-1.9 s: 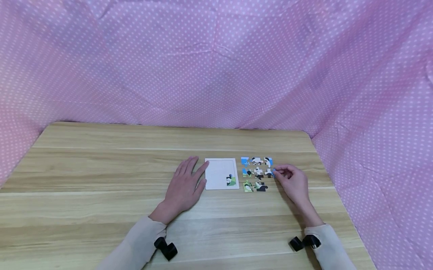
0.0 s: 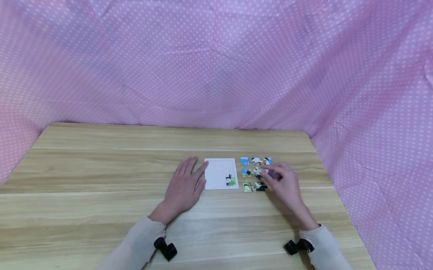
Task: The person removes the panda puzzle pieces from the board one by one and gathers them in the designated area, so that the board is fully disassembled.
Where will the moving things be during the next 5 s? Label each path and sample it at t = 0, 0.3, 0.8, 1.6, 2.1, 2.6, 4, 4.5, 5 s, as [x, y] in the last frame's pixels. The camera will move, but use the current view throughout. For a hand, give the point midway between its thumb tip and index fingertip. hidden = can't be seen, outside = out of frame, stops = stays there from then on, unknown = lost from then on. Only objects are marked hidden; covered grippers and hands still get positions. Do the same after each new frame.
green, black and white corner puzzle piece: [231, 181] [231, 181] [231, 181] [231, 181] [230, 181] [229, 178] [230, 178] [233, 176] [246, 177]
right hand: [261, 172] [256, 174] [243, 177] [229, 183] [228, 182] [227, 179] [229, 181] [233, 180] [247, 181]

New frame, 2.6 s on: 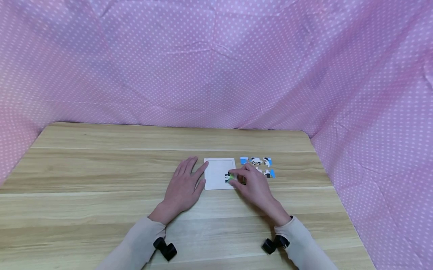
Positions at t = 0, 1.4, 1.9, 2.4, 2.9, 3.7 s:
green, black and white corner puzzle piece: [229, 178] [229, 178] [232, 176] [246, 177] [260, 181] [271, 186]
right hand: [227, 179] [229, 181] [233, 180] [247, 181] [262, 184] [273, 189]

